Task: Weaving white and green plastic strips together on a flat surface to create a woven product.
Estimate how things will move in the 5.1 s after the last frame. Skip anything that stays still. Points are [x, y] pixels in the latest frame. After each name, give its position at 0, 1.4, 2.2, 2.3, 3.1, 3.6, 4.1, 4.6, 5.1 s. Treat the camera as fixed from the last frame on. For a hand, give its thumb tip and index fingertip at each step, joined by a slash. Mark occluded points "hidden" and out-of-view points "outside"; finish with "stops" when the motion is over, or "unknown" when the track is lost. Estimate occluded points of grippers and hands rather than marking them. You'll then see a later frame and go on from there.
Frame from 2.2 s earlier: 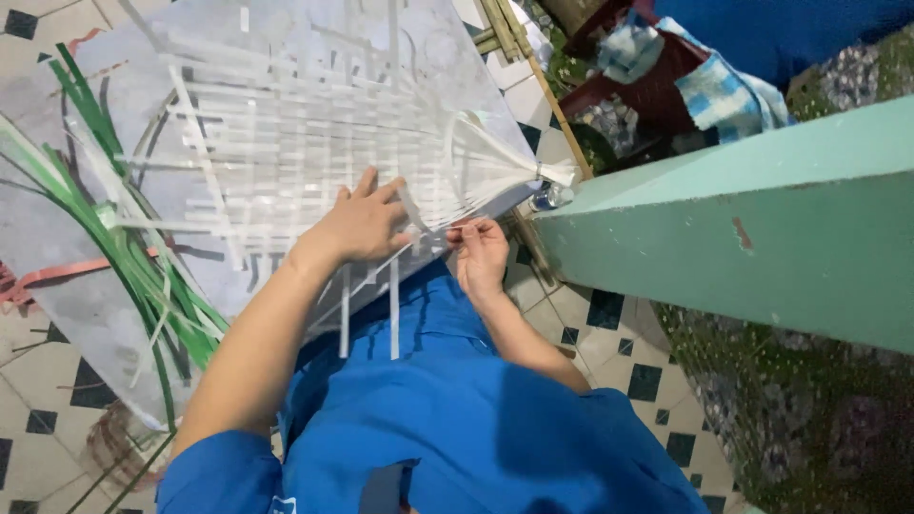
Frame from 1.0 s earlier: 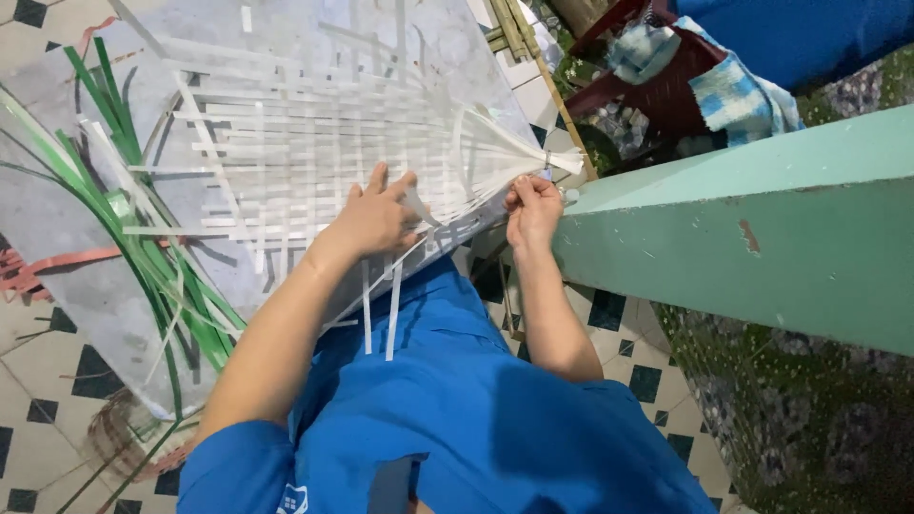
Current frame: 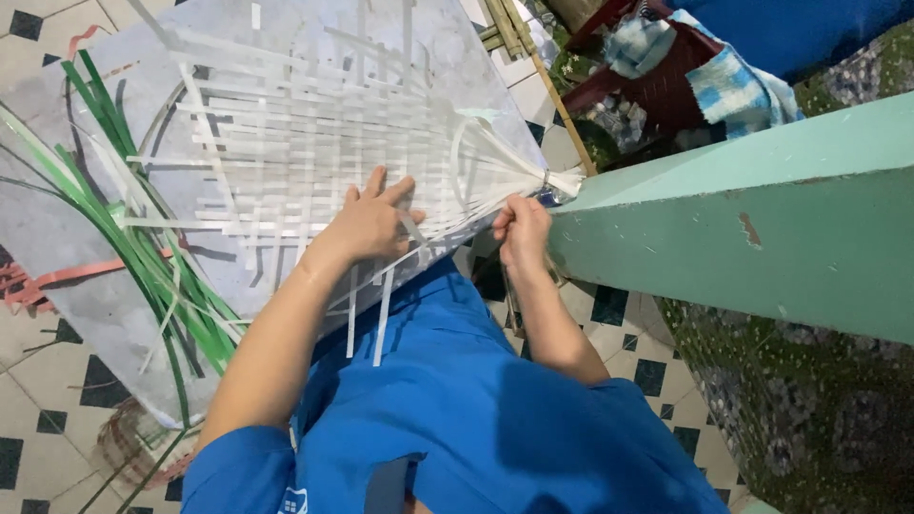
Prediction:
left hand: [405, 248]/[417, 223] [401, 251]/[420, 224] [463, 230]/[455, 205] [456, 240]/[451, 208] [462, 224]/[464, 218] [466, 248]/[462, 227] [454, 247]/[454, 227] [460, 253]/[463, 226] [452, 249]/[456, 232]
right hand: [510, 200]/[511, 209] [508, 202]/[500, 211] [495, 212]/[496, 222] [490, 216]/[493, 227] [486, 236]/[494, 227] [470, 236]/[468, 229] [443, 215]/[449, 215] [507, 212]/[501, 185] [485, 234]/[489, 234]

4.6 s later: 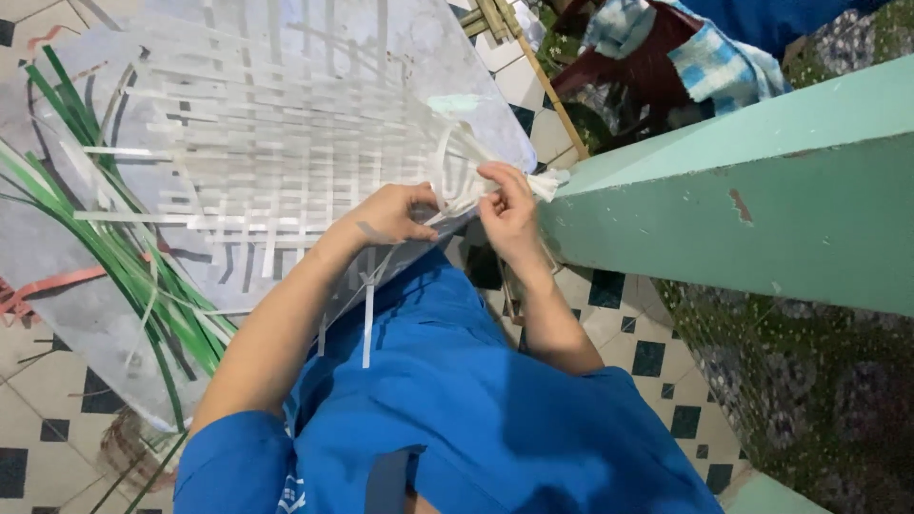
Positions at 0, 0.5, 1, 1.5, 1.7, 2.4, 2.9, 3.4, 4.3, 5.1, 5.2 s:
white woven plastic-strip fan: [323, 157] [324, 151] [324, 151] [326, 150] [326, 151] [326, 150] [324, 148] [328, 151] [314, 165] [351, 143] [358, 139]
left hand: [443, 241]/[446, 214] [435, 238]/[439, 220] [431, 242]/[435, 226] [430, 242]/[435, 227] [429, 241]/[434, 225] [430, 215]/[439, 192] [414, 203]/[430, 166] [411, 202]/[429, 166] [414, 204]/[430, 169] [270, 331]/[230, 304] [325, 294]/[301, 262]
right hand: [489, 197]/[481, 169] [468, 220]/[473, 220] [463, 217]/[477, 223] [462, 217]/[466, 215] [470, 220]/[469, 216] [468, 210]/[478, 209] [450, 218]/[453, 209] [466, 211]/[470, 213] [462, 227]/[469, 224] [459, 219]/[462, 215] [442, 240]/[445, 237]

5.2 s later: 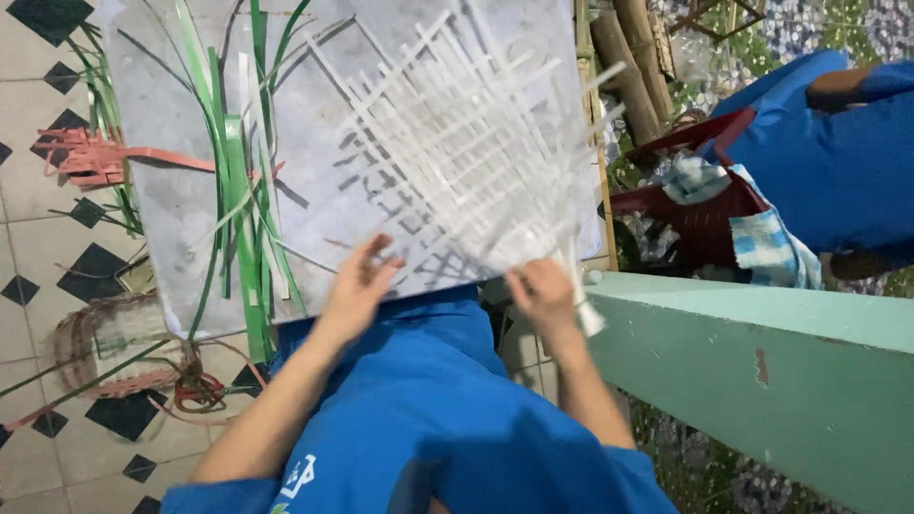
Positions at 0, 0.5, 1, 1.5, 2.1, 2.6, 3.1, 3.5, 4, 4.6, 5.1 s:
white woven plastic-strip fan: [478, 160] [501, 163] [461, 141] [440, 226] [443, 264] [443, 257] [445, 267] [444, 262] stops
left hand: [394, 271]/[383, 235] [435, 242]/[400, 213] [404, 172]/[386, 145] [361, 205]/[368, 197] [421, 194]/[418, 191] [452, 322]/[455, 312] [390, 265]/[404, 234] [384, 267]/[413, 220] [398, 244]/[414, 218] [390, 266]/[423, 245] [393, 213]/[386, 196]
right hand: [505, 273]/[509, 271] [457, 291]/[451, 272] [411, 254]/[415, 222] [363, 378]/[340, 294] [493, 235]/[476, 198] [477, 255]/[458, 214] [470, 256]/[468, 200] [469, 254]/[471, 199] [473, 258]/[472, 205] [474, 221]/[467, 173] [471, 220]/[466, 182]

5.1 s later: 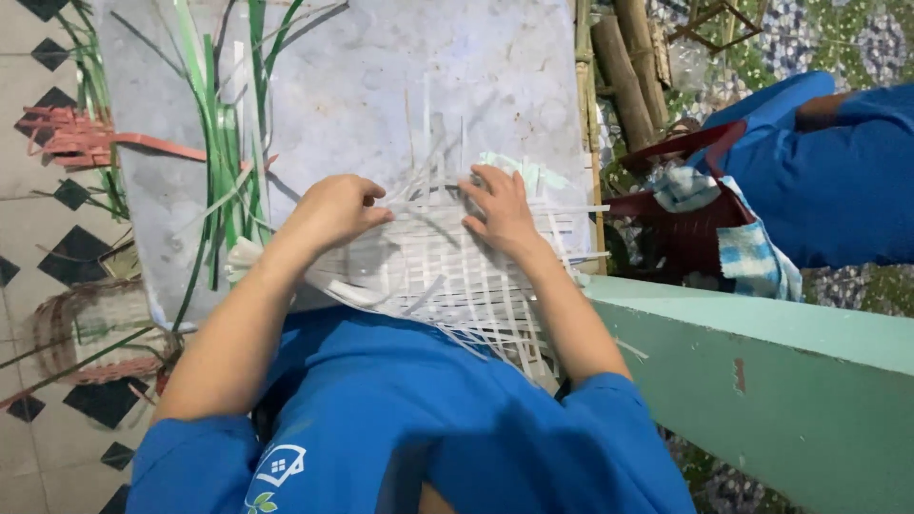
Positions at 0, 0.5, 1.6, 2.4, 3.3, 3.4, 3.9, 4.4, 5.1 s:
left hand: [387, 214]/[380, 196] [390, 206]/[387, 199] [392, 203]/[387, 199] [389, 199]/[394, 201] [386, 218]/[383, 206] [391, 209]/[384, 208] [386, 216]/[379, 220] [383, 226]/[377, 222] [392, 218]/[385, 212]
right hand: [464, 222]/[461, 185] [464, 221]/[458, 189] [431, 172]/[429, 165] [432, 178]/[433, 173] [442, 177]/[441, 171] [445, 178]/[440, 170] [434, 182]/[436, 183] [433, 191]/[437, 185] [437, 188]/[439, 191]

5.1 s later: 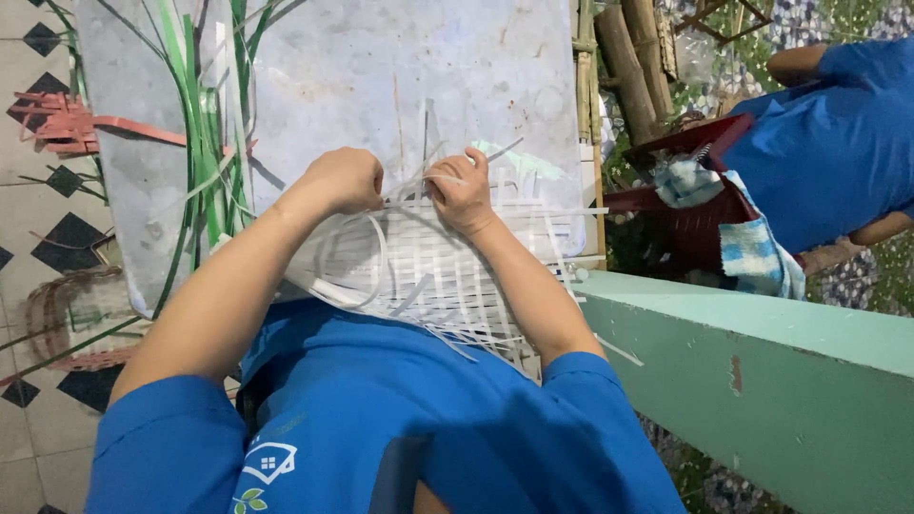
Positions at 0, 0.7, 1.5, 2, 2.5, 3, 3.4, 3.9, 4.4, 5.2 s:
left hand: [379, 207]/[372, 200] [377, 203]/[387, 189] [376, 207]/[395, 174] [363, 200]/[400, 171] [348, 213]/[368, 211] [342, 212]/[358, 209] [359, 205]/[371, 211] [359, 196]/[379, 185] [345, 200]/[371, 188] [306, 222]/[317, 212]

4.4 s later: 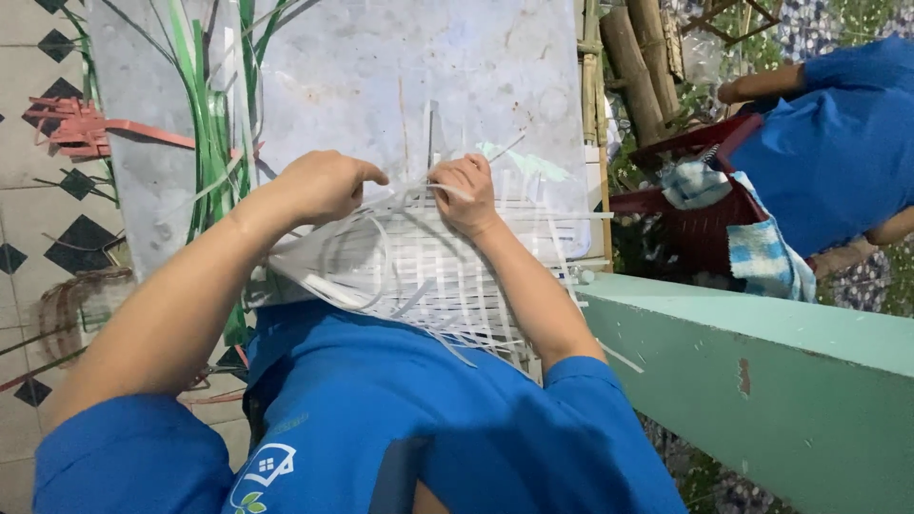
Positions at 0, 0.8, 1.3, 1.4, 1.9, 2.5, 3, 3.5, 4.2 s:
left hand: [351, 201]/[377, 189] [313, 223]/[324, 213] [409, 188]/[399, 180] [401, 202]/[395, 193] [407, 187]/[401, 191] [398, 177]/[387, 114] [441, 276]/[473, 253] [412, 302]/[468, 247] [408, 301]/[469, 248]
right hand: [430, 178]/[433, 180] [432, 177]/[433, 179] [434, 174]/[436, 179] [436, 173]/[437, 176] [493, 155]/[492, 128] [468, 236]/[481, 235] [477, 237]/[480, 230] [468, 194]/[469, 192] [475, 177]/[476, 166]

